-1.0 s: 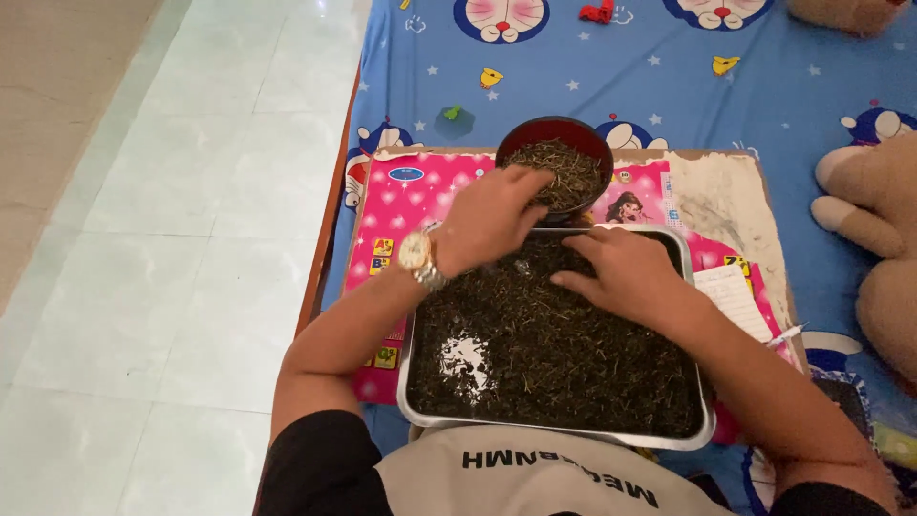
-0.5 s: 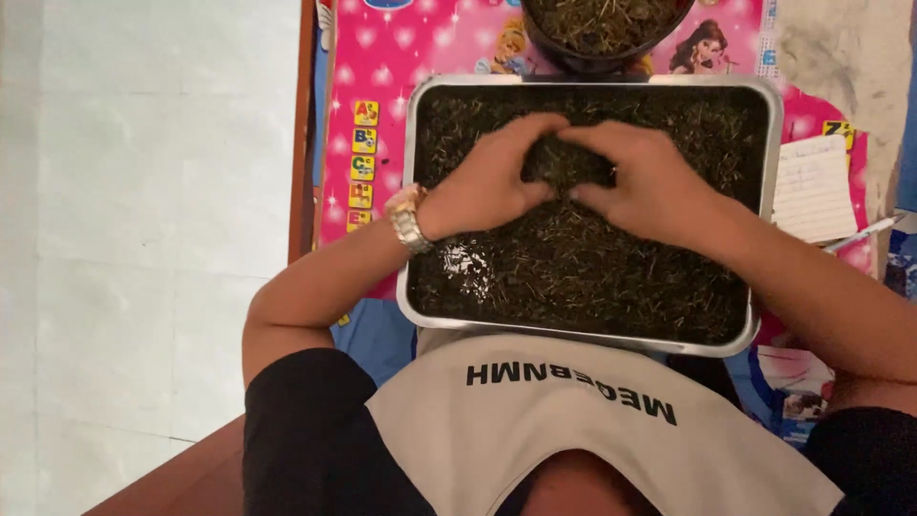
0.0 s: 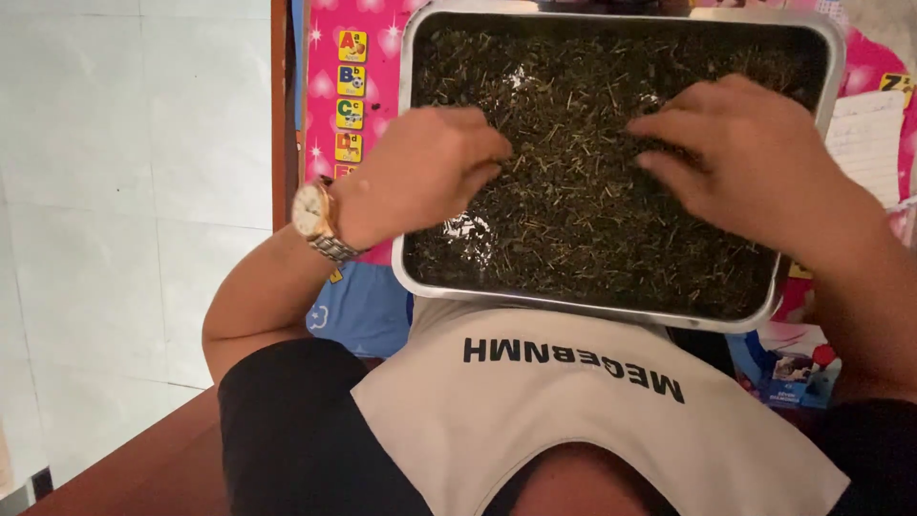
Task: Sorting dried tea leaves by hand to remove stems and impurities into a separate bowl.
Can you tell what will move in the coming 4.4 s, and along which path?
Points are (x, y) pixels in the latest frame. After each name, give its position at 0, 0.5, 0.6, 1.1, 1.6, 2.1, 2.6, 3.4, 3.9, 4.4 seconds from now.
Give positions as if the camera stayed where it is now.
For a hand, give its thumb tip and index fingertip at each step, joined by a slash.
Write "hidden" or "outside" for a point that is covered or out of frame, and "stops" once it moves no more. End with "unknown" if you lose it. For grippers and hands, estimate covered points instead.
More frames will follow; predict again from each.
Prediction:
left hand: (499, 165)/(505, 161) (521, 135)/(510, 133) (526, 132)/(515, 123) (564, 107)/(567, 97) (528, 147)/(517, 139) (576, 84)/(557, 94) (599, 99)/(597, 111) outside (481, 197)/(510, 105) (529, 128)/(564, 41)
right hand: (642, 164)/(629, 125) (639, 99)/(631, 78) (612, 102)/(612, 66) (643, 92)/(641, 89) (681, 74)/(681, 65) (698, 10)/(700, 25) (720, 14)/(742, 28) (706, 31)/(719, 27) (621, 227)/(642, 122) (665, 142)/(672, 36)

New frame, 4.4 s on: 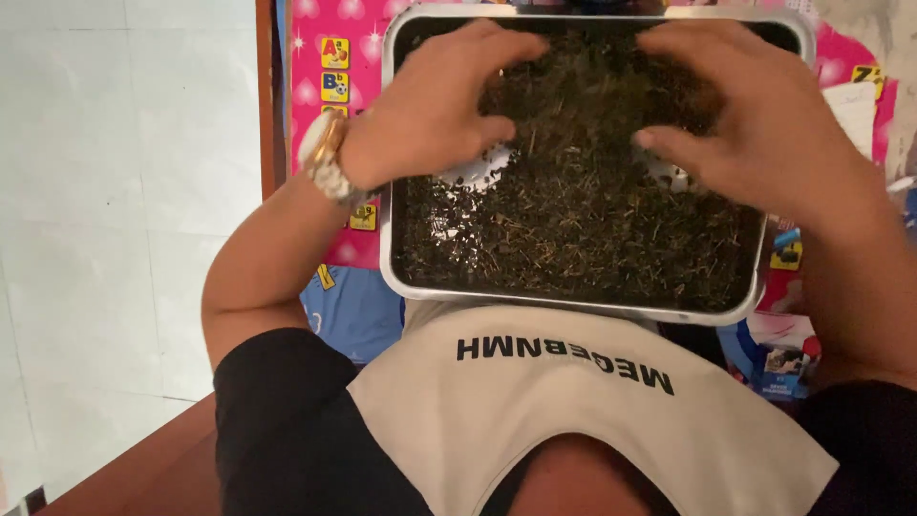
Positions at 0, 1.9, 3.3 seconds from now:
left hand: (510, 129)/(541, 44) (571, 22)/(567, 36) (537, 86)/(546, 91)
right hand: (643, 140)/(644, 36) (610, 103)/(606, 72) (609, 107)/(602, 74)

